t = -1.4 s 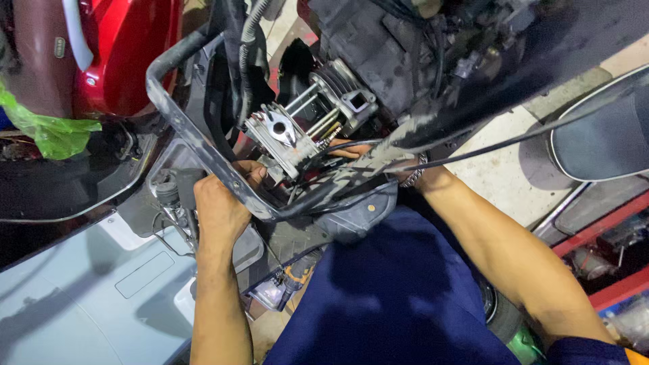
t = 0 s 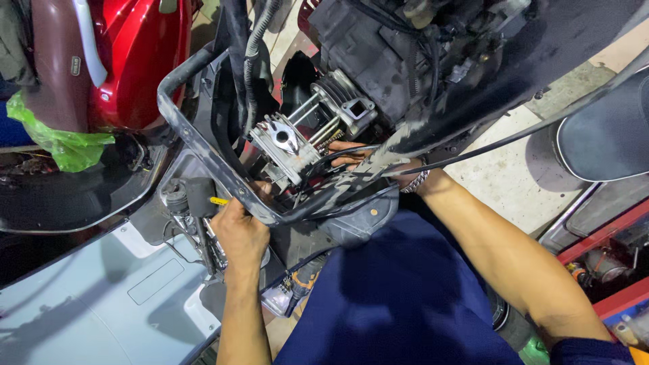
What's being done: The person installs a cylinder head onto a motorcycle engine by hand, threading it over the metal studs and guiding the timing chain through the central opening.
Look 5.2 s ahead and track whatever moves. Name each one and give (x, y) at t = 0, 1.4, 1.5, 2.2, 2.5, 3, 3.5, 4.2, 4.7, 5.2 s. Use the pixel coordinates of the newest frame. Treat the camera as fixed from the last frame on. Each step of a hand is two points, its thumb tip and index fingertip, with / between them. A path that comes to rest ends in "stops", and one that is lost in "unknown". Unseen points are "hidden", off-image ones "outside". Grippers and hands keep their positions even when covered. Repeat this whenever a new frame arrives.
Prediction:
silver cylinder head: (285, 148) (285, 148) (285, 148) (285, 148) (285, 148) (285, 148) (285, 148) (285, 148) (294, 138) (304, 129)
thin metal pick tool: hidden (275, 205) (277, 206) (258, 212) (255, 216) (262, 212) (262, 212) (262, 210) stops
timing chain: (322, 154) (333, 144) (332, 144) hidden hidden hidden hidden hidden hidden hidden
left hand: (267, 188)/(261, 186) (259, 218)/(257, 217) (261, 219)/(258, 220) (251, 220)/(253, 219) (249, 219)/(249, 218) (253, 218)/(255, 218) stops
right hand: (386, 165)/(336, 145) (399, 185)/(384, 169) (427, 239)/(412, 211) (338, 146)/(353, 142) (337, 140)/(344, 134) (334, 138)/(339, 134) (338, 143)/(340, 140) (335, 134)/(324, 128) (318, 169)/(251, 131) (298, 155)/(284, 135)

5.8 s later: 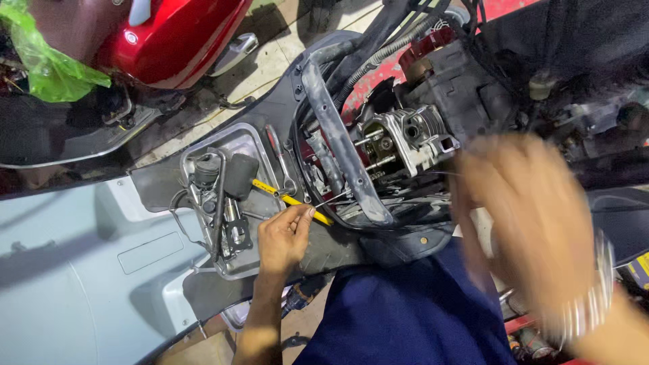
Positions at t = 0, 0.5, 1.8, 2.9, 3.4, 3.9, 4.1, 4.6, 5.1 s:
thin metal pick tool: (324, 204) (319, 213) hidden (332, 230) (263, 220) (255, 217) (261, 226) stops
timing chain: (373, 182) (381, 181) (378, 180) (375, 184) (386, 170) hidden hidden hidden hidden
left hand: (312, 211)/(309, 208) (323, 214)/(316, 212) (363, 174)/(337, 160) (366, 182)/(360, 174) (372, 184)/(366, 169) (366, 180)/(362, 170) (358, 177)/(355, 166) (360, 179)/(361, 174) (314, 305)/(301, 296)
right hand: (472, 214)/(469, 172) (335, 215)/(338, 209) (328, 213)/(334, 208) (350, 212)/(347, 215) (291, 274)/(295, 268) (278, 253)/(259, 233) (355, 223)/(340, 198) (359, 193)/(359, 179) (393, 179)/(390, 176)

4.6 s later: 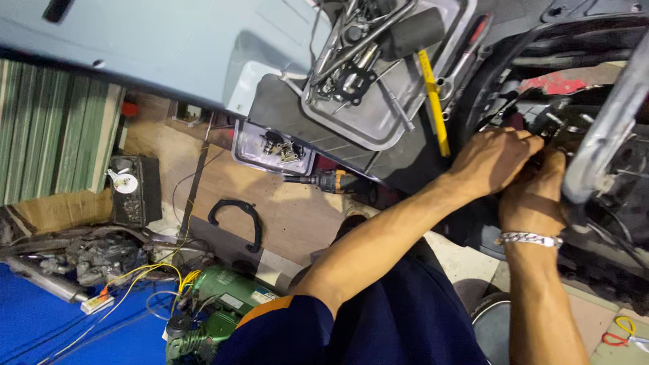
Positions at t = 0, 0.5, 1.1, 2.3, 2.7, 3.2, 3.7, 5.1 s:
timing chain: hidden hidden hidden (588, 177) (604, 180) (579, 179) (575, 179) (579, 173)
camshaft with sprocket: (273, 142) (273, 142) (276, 151) (553, 128) (602, 140) (608, 144) (596, 142) (443, 69)
left hand: (526, 151)/(529, 148) (397, 209)/(397, 192) (278, 157)/(272, 151) (549, 131)/(562, 137) (578, 151)/(632, 120) (587, 159)/(641, 114) (583, 160)/(622, 115) (434, 101)/(447, 76)
right hand: (524, 161)/(535, 150) (533, 179)/(531, 174) (541, 178)/(543, 174) (584, 169)/(582, 176) (590, 179)/(606, 190) (562, 171)/(576, 188) (569, 170)/(576, 187) (513, 155)/(529, 151)

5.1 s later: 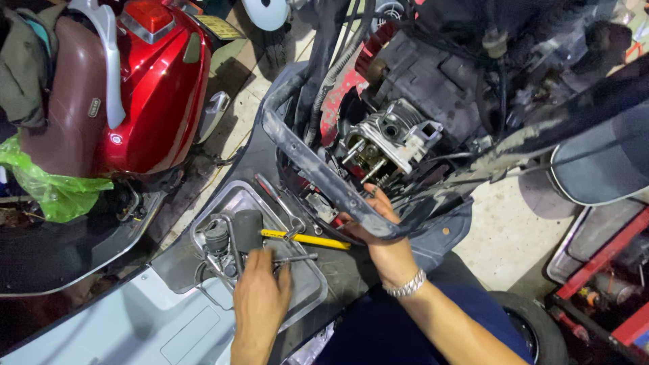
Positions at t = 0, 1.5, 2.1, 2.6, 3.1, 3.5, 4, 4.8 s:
silver cylinder head: (383, 144) (376, 154) (374, 152) (383, 144) (375, 137) stops
timing chain: (379, 182) (370, 181) (369, 178) (376, 171) (366, 169) stops
camshaft with sprocket: (266, 253) (264, 273) stops
left hand: (286, 266)/(272, 251) (375, 155)/(343, 143) (370, 157)/(336, 149) (257, 67)/(258, 73) (381, 44)/(387, 55) (383, 46)/(377, 61) (375, 47)/(380, 53) (376, 50)/(384, 50)
right hand: (347, 227)/(349, 213) (348, 208)/(350, 213) (343, 221)/(375, 173) (353, 205)/(397, 169) (333, 205)/(383, 165) (337, 207)/(382, 167) (335, 206)/(382, 167) (340, 202)/(381, 165)

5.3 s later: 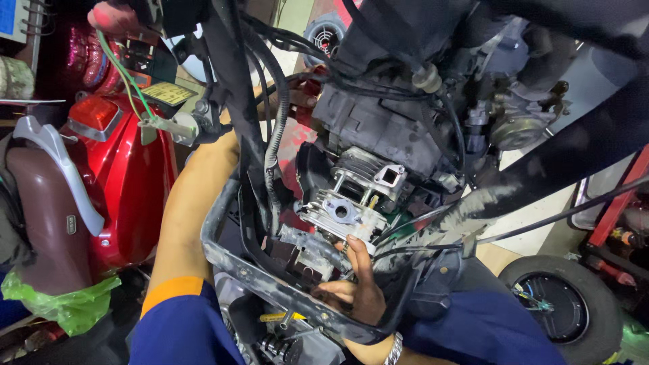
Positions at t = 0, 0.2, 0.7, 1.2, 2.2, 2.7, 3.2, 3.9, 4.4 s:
silver cylinder head: (340, 218) (345, 220) (357, 228) (365, 228) (362, 230) (362, 228) (360, 228) (346, 218) (341, 216)
timing chain: (345, 245) (347, 247) (358, 254) (366, 255) (364, 257) (364, 255) (362, 255) (349, 247) (345, 245)
finned engine cylinder block: (370, 172) (370, 172) (384, 180) (386, 177) (385, 180) (386, 181) (389, 181) (371, 171) (371, 171)
left hand: (308, 102)/(306, 90) (250, 114)/(239, 105) (387, 200)/(336, 186) (383, 194)/(370, 168) (389, 202)/(359, 170) (388, 168)/(359, 178) (400, 185)/(372, 170) (279, 83)/(288, 92) (321, 95)/(323, 101)
right hand: (323, 299)/(355, 241) (322, 299)/(360, 244) (338, 308)/(371, 244) (339, 313)/(376, 246) (339, 312)/(375, 247) (338, 317)/(373, 243) (339, 312)/(374, 244) (329, 300)/(361, 241) (330, 296)/(355, 239)

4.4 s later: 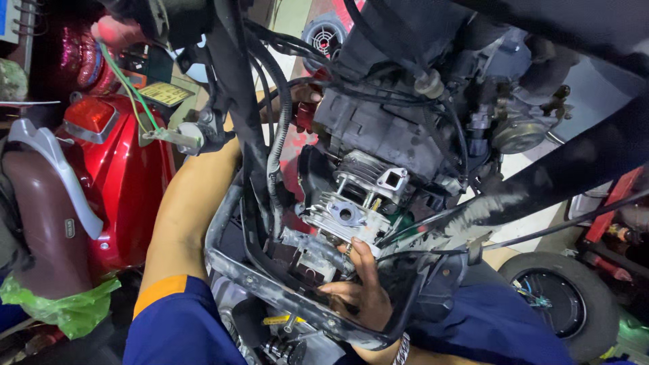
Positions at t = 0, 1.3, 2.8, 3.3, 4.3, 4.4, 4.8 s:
silver cylinder head: (344, 220) (343, 216) (342, 208) (341, 213) (345, 213) (348, 213) (363, 220)
timing chain: (349, 248) (345, 244) (344, 239) (344, 243) (347, 244) (352, 245) (364, 243)
finned engine cylinder block: (373, 175) (373, 175) (373, 175) (373, 175) (373, 175) (373, 175) (391, 179)
left hand: (319, 96)/(320, 101) (303, 109)/(313, 98) (312, 96)/(315, 90) (307, 91)/(309, 86) (222, 74)/(219, 73) (155, 84)/(150, 84) (409, 203)/(360, 189)
right hand: (335, 300)/(359, 243) (332, 305)/(353, 246) (340, 280)/(368, 225) (337, 286)/(367, 228) (341, 287)/(370, 229) (344, 291)/(374, 230) (358, 289)/(386, 228)

